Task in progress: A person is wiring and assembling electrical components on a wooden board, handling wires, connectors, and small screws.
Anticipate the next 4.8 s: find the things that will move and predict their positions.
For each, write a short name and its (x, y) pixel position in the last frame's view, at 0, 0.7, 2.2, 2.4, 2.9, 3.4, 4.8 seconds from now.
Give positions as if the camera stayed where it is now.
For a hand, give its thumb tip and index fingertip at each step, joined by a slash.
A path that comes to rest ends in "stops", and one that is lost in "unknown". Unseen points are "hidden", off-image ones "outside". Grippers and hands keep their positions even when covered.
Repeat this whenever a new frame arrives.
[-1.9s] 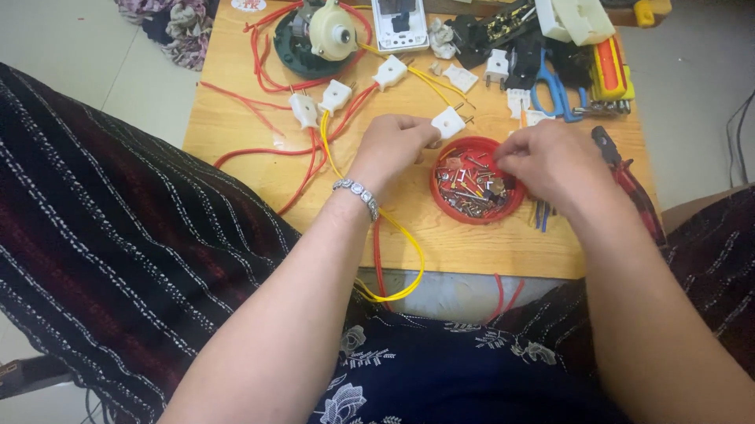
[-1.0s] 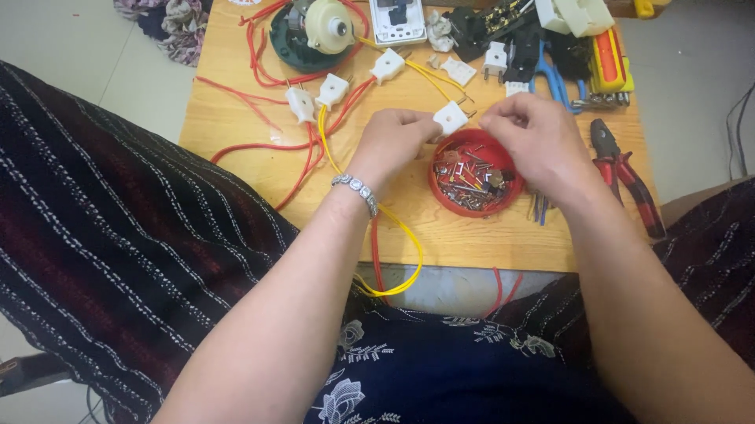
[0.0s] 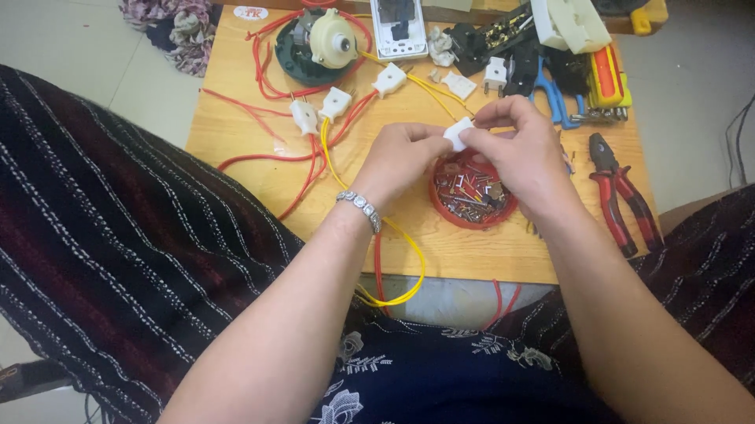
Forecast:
white two-pin plug with red cord: (459, 133) (473, 131) (409, 103) stops
left hand: (448, 146)/(446, 140) (464, 152)/(472, 123) (401, 110)/(399, 120) (403, 109)/(401, 119) (399, 109)/(398, 119) (401, 111)/(398, 120) (403, 107)/(403, 116)
right hand: (461, 136)/(478, 120) (487, 110)/(494, 113) (482, 178)/(463, 172) (463, 184)/(446, 177) (467, 178)/(453, 171) (486, 169)/(468, 168) (462, 171)/(455, 168)

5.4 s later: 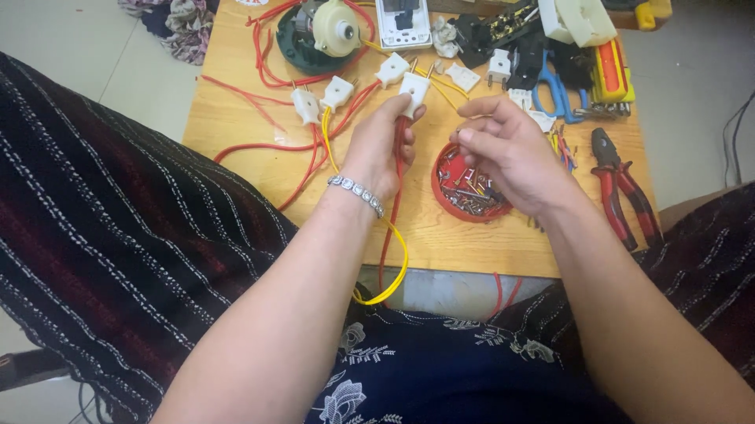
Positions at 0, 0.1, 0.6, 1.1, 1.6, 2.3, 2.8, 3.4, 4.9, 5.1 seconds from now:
white two-pin plug with red cord: (414, 90) (414, 90) (415, 92) (416, 94) (415, 95) (415, 97) (413, 95) (413, 97) (411, 105) (411, 107)
right hand: (462, 135)/(463, 112) (466, 128)/(462, 108) (467, 132)/(465, 113) (474, 164)/(462, 152) (486, 159)/(463, 159) (486, 162)/(460, 165) (478, 166)/(453, 168) (479, 167)/(454, 162) (489, 177)/(459, 183) (474, 184)/(443, 185)

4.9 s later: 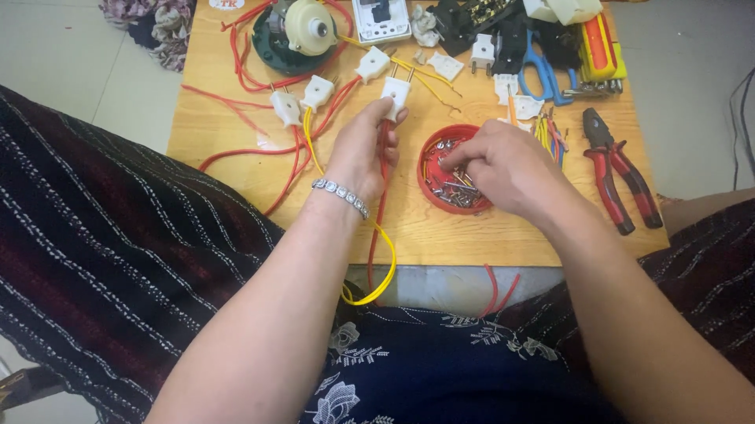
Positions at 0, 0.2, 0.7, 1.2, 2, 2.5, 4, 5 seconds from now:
white two-pin plug with red cord: (395, 94) (396, 97) (410, 101) (415, 101) (409, 102) stops
left hand: (388, 99)/(387, 110) (387, 102)/(388, 113) (403, 111)/(402, 116) (407, 108)/(408, 113) (403, 108)/(403, 113) stops
right hand: (479, 163)/(449, 172) (464, 172)/(432, 175) (465, 164)/(446, 160) (452, 163)/(450, 159) (484, 164)/(458, 169) (493, 164)/(466, 176) (471, 172)/(441, 175) (487, 170)/(456, 184)

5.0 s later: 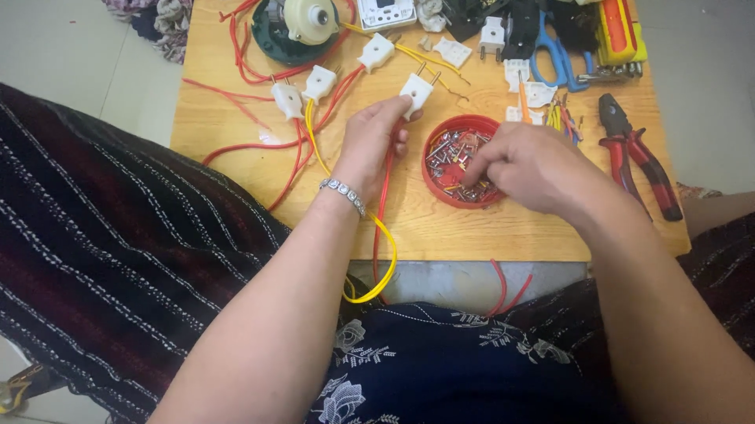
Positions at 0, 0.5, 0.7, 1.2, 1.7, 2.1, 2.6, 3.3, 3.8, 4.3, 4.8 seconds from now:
right hand: (499, 165)/(466, 181) (504, 175)/(473, 197) (505, 168)/(472, 180) (504, 172)/(476, 183) (498, 173)/(467, 185) (463, 193)/(451, 189) (461, 173)/(455, 170) (486, 175)/(467, 177) (468, 183)/(464, 182) (482, 159)/(468, 153) (504, 177)/(461, 192)

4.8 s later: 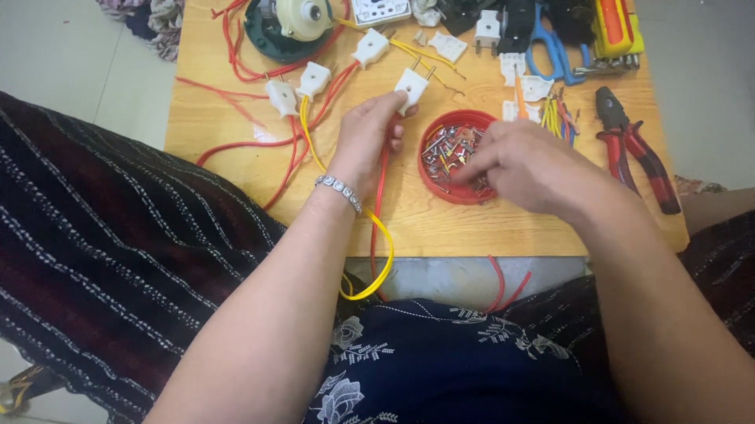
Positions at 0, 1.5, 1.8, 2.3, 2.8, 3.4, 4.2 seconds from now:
right hand: (501, 170)/(458, 185) (532, 168)/(489, 179) (545, 154)/(506, 163) (537, 154)/(507, 165) (515, 156)/(482, 164) (526, 158)/(489, 175) (544, 156)/(499, 160)

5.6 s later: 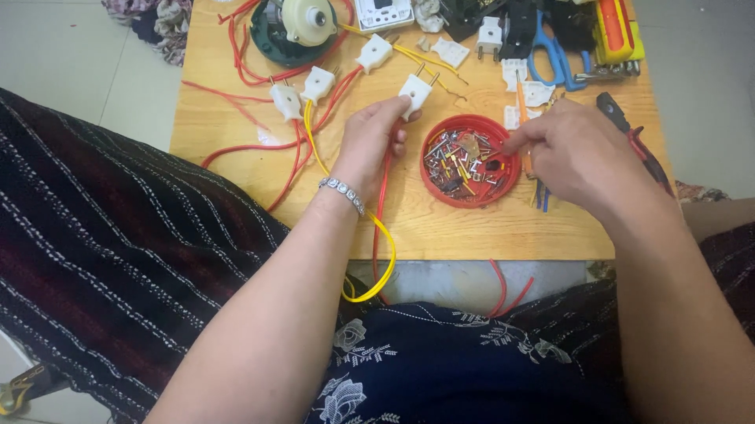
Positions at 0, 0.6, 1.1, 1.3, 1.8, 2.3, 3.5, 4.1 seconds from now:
white two-pin plug with red cord: (414, 92) (413, 93) (412, 87) (416, 88) (412, 94) (410, 96) (413, 95) (431, 81)
left hand: (401, 99)/(413, 107) (401, 100)/(411, 108) (405, 98)/(406, 103) (409, 100)/(411, 106) (406, 104)/(409, 107) (404, 104)/(404, 107) (406, 103)/(407, 108) (422, 97)/(424, 91)
right hand: (548, 153)/(510, 151) (526, 139)/(509, 144) (513, 169)/(522, 148) (511, 160)/(518, 140) (524, 143)/(514, 134) (513, 152)/(495, 148) (487, 153)/(491, 147) (443, 100)/(446, 97)

